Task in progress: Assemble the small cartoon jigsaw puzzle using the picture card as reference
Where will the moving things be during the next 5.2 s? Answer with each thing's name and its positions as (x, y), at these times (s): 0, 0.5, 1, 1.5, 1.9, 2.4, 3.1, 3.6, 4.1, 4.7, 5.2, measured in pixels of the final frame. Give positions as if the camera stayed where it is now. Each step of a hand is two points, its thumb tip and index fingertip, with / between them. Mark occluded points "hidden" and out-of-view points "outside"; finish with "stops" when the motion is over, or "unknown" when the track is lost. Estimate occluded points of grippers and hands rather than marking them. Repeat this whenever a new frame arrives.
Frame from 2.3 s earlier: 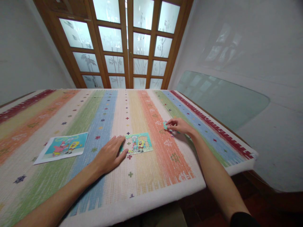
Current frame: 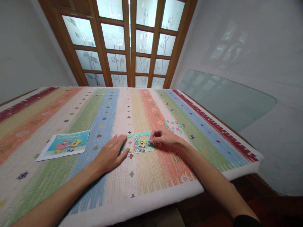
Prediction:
small jigsaw piece: hidden hidden hidden hidden hidden (182, 124) (182, 124) (182, 126) (182, 127) (154, 136) (146, 140)
right hand: (151, 143)/(152, 142) (150, 145)/(151, 145) (150, 145)/(150, 144) (149, 144)/(149, 145) (169, 122)/(169, 123) (183, 124)/(181, 125) (186, 125)/(183, 124) (182, 127)/(182, 128) (183, 128)/(183, 130) (155, 135)/(153, 136) (147, 143)/(145, 142)

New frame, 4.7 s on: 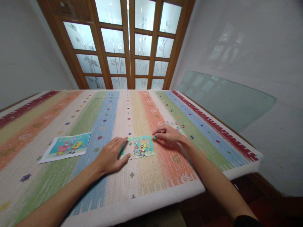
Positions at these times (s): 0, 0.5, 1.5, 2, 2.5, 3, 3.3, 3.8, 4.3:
small jigsaw piece: (154, 137) (146, 141) (147, 143) hidden hidden hidden hidden hidden hidden
small jigsaw piece: hidden hidden hidden hidden (178, 125) (179, 127) (179, 127) (155, 130) (146, 139)
right hand: (155, 136)/(153, 137) (147, 144)/(145, 143) (148, 145)/(148, 146) (167, 123)/(161, 122) (181, 125)/(178, 126) (180, 128)/(179, 129) (180, 129)/(181, 128) (156, 133)/(157, 132) (146, 141)/(148, 141)

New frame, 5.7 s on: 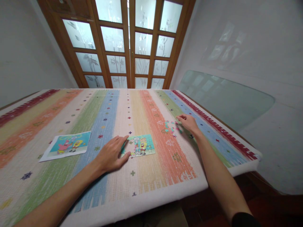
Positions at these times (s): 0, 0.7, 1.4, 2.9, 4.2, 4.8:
small jigsaw piece: hidden (167, 130) (167, 130) (166, 130) (142, 140) (142, 140)
right hand: (178, 118)/(176, 119) (176, 130)/(176, 128) (174, 127)/(170, 126) (167, 132)/(166, 131) (143, 141)/(143, 142) (143, 140)/(143, 141)

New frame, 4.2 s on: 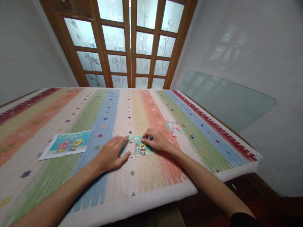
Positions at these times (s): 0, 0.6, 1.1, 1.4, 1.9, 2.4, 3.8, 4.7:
small jigsaw piece: (181, 132) (181, 132) (181, 132) (181, 132) (181, 132) (180, 131) (148, 137) (145, 138)
right hand: (142, 141)/(143, 142) (143, 140)/(143, 141) (141, 142)/(143, 145) (142, 143)/(142, 145) (171, 122)/(169, 121) (180, 134)/(181, 131) (149, 140)/(147, 139) (145, 140)/(145, 142)

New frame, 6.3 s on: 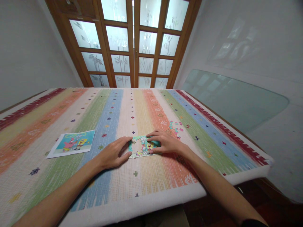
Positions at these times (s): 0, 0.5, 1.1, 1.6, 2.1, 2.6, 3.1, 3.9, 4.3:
small pink jigsaw piece: hidden hidden (179, 136) (179, 136) (178, 136) (178, 136) (177, 136) (154, 141) (144, 143)
left hand: (130, 152)/(135, 140) (130, 152)/(134, 146) stops
right hand: (150, 154)/(146, 145) (151, 144)/(148, 141) (173, 123)/(170, 121) (173, 123)/(174, 124) (166, 135)/(171, 135) (180, 140)/(179, 138) (179, 138)/(177, 137) (153, 143)/(155, 143) (144, 144)/(144, 145)

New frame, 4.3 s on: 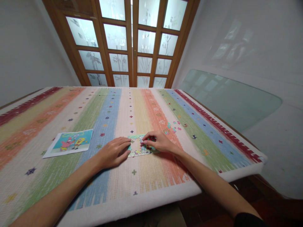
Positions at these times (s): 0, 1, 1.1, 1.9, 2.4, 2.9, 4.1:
right hand: (143, 143)/(142, 144) (146, 144)/(140, 145) (146, 145)/(139, 145) (144, 147)/(140, 149) (143, 147)/(140, 149) (146, 143)/(142, 144) (175, 133)/(177, 134)

